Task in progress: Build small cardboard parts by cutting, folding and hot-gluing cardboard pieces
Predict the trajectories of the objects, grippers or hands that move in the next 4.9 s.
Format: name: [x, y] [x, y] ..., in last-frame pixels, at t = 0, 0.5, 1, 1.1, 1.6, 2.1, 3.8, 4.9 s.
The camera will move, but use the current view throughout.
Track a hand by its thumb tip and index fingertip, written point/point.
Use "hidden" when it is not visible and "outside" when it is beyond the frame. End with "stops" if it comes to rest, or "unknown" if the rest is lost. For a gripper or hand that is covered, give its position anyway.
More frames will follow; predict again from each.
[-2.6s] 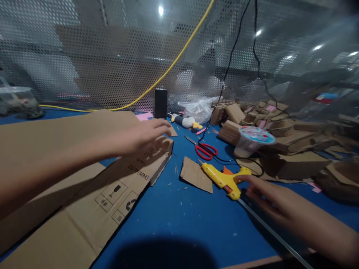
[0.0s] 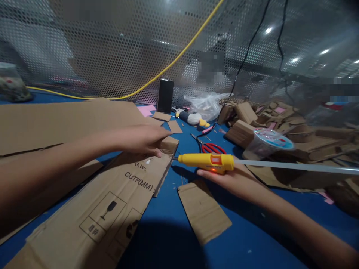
folded printed cardboard strip: [118, 203] [119, 203] [120, 203] [120, 203] [120, 203] [120, 203] [121, 203] [128, 195]
yellow hot glue gun: [210, 162] [211, 164] [212, 166] [211, 167] [212, 171] [213, 175] [214, 192] [242, 196]
right hand: [197, 170]/[194, 164] [196, 172]/[195, 170] [194, 174]/[198, 173] [193, 176]/[199, 175] [192, 180]/[200, 180] [190, 184]/[195, 181] [189, 199]/[211, 204] [234, 195]/[246, 217]

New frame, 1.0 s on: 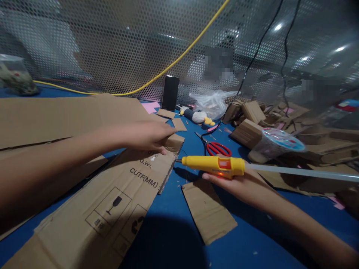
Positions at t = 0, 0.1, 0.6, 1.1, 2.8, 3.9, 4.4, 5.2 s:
folded printed cardboard strip: [123, 198] [123, 198] [124, 198] [124, 198] [125, 198] [132, 191] [132, 191] [143, 194]
yellow hot glue gun: [218, 165] [217, 166] [218, 170] [219, 174] [221, 192] [249, 197] [214, 197] [214, 197]
right hand: [199, 173]/[203, 171] [198, 174]/[205, 173] [198, 178]/[206, 179] [196, 182]/[200, 180] [195, 198]/[218, 204] [241, 195]/[253, 218] [228, 193]/[235, 187] [134, 147]/[134, 136]

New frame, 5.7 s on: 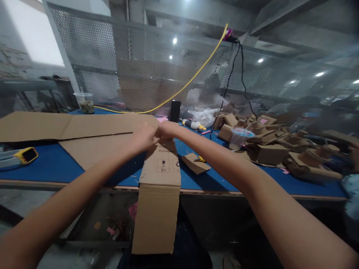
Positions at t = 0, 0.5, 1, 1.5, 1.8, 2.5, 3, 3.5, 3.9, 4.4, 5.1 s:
folded printed cardboard strip: [163, 164] [161, 164] [162, 163] [163, 163] [161, 165] [147, 164] [151, 157] [152, 159] [153, 161] [159, 162] [163, 169]
left hand: [159, 141]/[156, 139] [162, 134]/[161, 132] [163, 135]/[160, 134] [164, 137]/[162, 134] [156, 132]/[155, 126] [154, 185]/[133, 158] [147, 200]/[133, 164] [149, 207]/[136, 169] [147, 211]/[139, 171] [159, 227]/[155, 180] [152, 218]/[159, 190]
right hand: [156, 138]/[157, 134] [161, 136]/[162, 132] [160, 137]/[160, 133] [157, 134]/[157, 130] [178, 125]/[177, 123] [209, 136]/[210, 132] [191, 137]/[178, 134] [187, 136]/[176, 128] [186, 138]/[176, 129] [189, 139]/[182, 126] [201, 149]/[191, 144]

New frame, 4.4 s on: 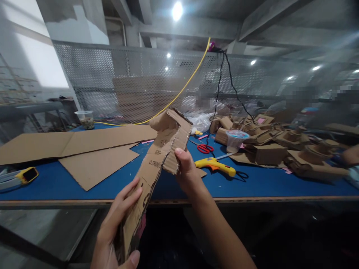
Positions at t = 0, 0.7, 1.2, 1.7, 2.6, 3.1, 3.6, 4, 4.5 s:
folded printed cardboard strip: [150, 172] [156, 179] [158, 180] [158, 180] [155, 182] [150, 184] [154, 183] [159, 183] [160, 184]
left hand: [141, 240]/[142, 191] [143, 231]/[147, 201] [140, 238]/[151, 200] [141, 237]/[151, 207] [154, 259]/[141, 196] unknown
right hand: [174, 148]/[170, 135] [185, 157]/[178, 153] [183, 156]/[179, 150] [188, 154]/[180, 149] [188, 155]/[175, 151] [190, 157]/[177, 152] [187, 158]/[177, 155] [189, 154]/[177, 147] [194, 152]/[178, 148]

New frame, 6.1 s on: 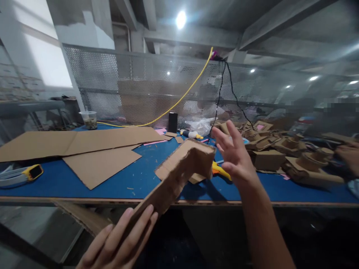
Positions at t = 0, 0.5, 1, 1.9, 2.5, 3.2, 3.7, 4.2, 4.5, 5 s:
folded printed cardboard strip: [165, 191] [153, 168] [135, 136] [171, 166] [165, 170] [171, 177] [175, 178] [175, 183] [178, 180] [178, 180]
right hand: [220, 163]/[225, 123] [194, 168]/[200, 136] [197, 157]/[181, 146] [190, 159]/[181, 137] [196, 165]/[182, 139] [203, 154]/[188, 142] unknown

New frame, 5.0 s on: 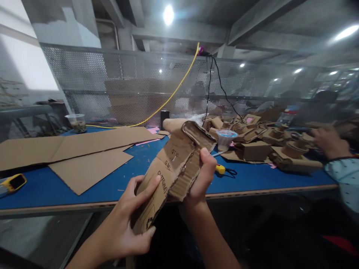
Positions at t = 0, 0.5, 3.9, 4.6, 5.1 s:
folded printed cardboard strip: [165, 178] [165, 180] [135, 135] [139, 127] [144, 121]
left hand: [145, 224]/[158, 180] [145, 231]/[157, 182] unknown
right hand: [202, 147]/[187, 141] [209, 152]/[185, 142] [171, 162]/[172, 160] [193, 151]/[195, 151] [198, 147]/[200, 147]

